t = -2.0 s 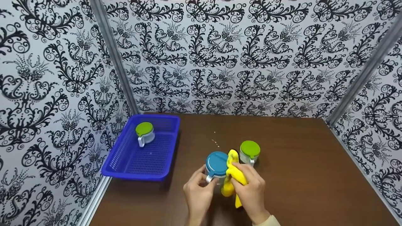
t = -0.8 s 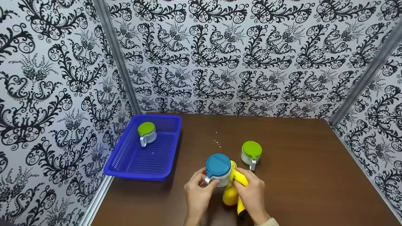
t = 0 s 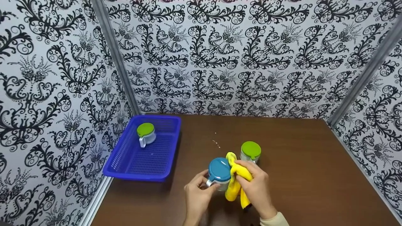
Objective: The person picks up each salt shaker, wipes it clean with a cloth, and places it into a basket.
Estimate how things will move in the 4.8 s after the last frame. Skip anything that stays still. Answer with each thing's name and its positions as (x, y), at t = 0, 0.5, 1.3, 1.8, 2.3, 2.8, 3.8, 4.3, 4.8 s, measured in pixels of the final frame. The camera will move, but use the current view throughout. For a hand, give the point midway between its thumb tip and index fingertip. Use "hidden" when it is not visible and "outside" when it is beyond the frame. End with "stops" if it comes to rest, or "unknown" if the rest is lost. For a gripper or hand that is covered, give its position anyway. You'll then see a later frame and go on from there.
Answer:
salt shaker with blue lid: (219, 173) (221, 172) (223, 173) (221, 173) (224, 177) (223, 177) (223, 176) (229, 183) (227, 182)
yellow cloth: (237, 179) (236, 189) (237, 191) (238, 189) (240, 176) (240, 181) (242, 181) stops
left hand: (216, 186) (215, 186) (218, 186) (216, 186) (218, 189) (216, 189) (216, 189) (222, 193) (219, 193)
right hand: (236, 170) (236, 177) (238, 178) (239, 175) (238, 168) (238, 171) (243, 169) (241, 170) (239, 169)

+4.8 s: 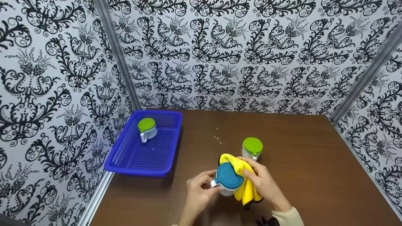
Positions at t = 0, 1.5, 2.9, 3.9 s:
salt shaker with blue lid: (229, 178) (231, 181) (239, 192) (241, 199)
yellow cloth: (246, 178) (249, 191) (256, 204) (252, 183)
left hand: (221, 189) (219, 190) (227, 197) (227, 202)
right hand: (241, 165) (243, 169) (241, 178) (248, 172)

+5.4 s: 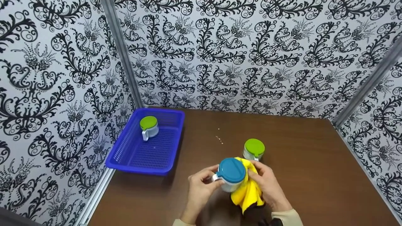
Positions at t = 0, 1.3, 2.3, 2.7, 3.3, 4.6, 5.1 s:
salt shaker with blue lid: (232, 174) (221, 172) (223, 165) (227, 163) (221, 154) (227, 156) (226, 158)
yellow cloth: (248, 188) (233, 172) (235, 171) (243, 160) (230, 159) (242, 153) (237, 152)
left hand: (223, 183) (222, 181) (223, 177) (222, 174) (221, 164) (222, 167) (221, 169)
right hand: (246, 168) (236, 171) (236, 163) (245, 150) (228, 154) (242, 149) (232, 155)

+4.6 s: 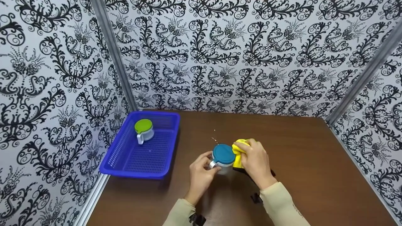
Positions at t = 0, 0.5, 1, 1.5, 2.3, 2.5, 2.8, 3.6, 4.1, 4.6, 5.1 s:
salt shaker with blue lid: (224, 158) (222, 160) (219, 156) (219, 161) (224, 159) (226, 159) (227, 160) (224, 172) (222, 172) (228, 169) (223, 174)
yellow cloth: (239, 154) (234, 154) (222, 158) (225, 156) (240, 156) (241, 154) (245, 148) (225, 161) (223, 163) (236, 161) (222, 165)
left hand: (218, 169) (218, 171) (218, 171) (217, 172) (218, 171) (219, 173) (220, 174) (225, 173) stops
right hand: (238, 150) (229, 156) (219, 164) (223, 161) (238, 153) (239, 151) (241, 150) (223, 164) (222, 164) (232, 158) (221, 167)

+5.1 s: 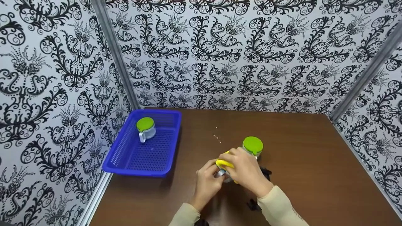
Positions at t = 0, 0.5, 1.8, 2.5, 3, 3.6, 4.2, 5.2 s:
salt shaker with blue lid: (225, 172) (225, 171) (222, 161) (214, 149) (184, 127) (166, 116) (161, 123) (163, 130)
yellow cloth: (224, 163) (226, 162) (232, 168) (247, 167) (261, 174) (266, 176) (265, 177) (265, 179)
left hand: (226, 173) (225, 174) (222, 172) (209, 158) (179, 135) (164, 123) (160, 128) (160, 138)
right hand: (222, 164) (223, 164) (225, 164) (243, 159) (257, 167) (262, 169) stops

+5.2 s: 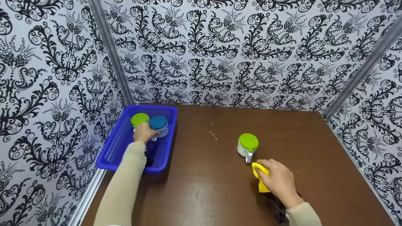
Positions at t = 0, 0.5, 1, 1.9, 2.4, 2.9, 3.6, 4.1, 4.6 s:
yellow cloth: (260, 176) (260, 176) (263, 176) (268, 179) (269, 181) (265, 182) (248, 174) (240, 176) (239, 181)
salt shaker with green lid: (247, 146) (247, 146) (247, 146) (248, 145) (247, 145) (243, 149) (239, 153) (230, 156) (227, 156)
left hand: (156, 134) (166, 118) (202, 136) (249, 157) (249, 158) (241, 156) (236, 161) (227, 164) (223, 166)
right hand: (257, 169) (258, 169) (259, 168) (266, 171) (266, 174) (262, 174) (247, 166) (239, 167) (237, 172)

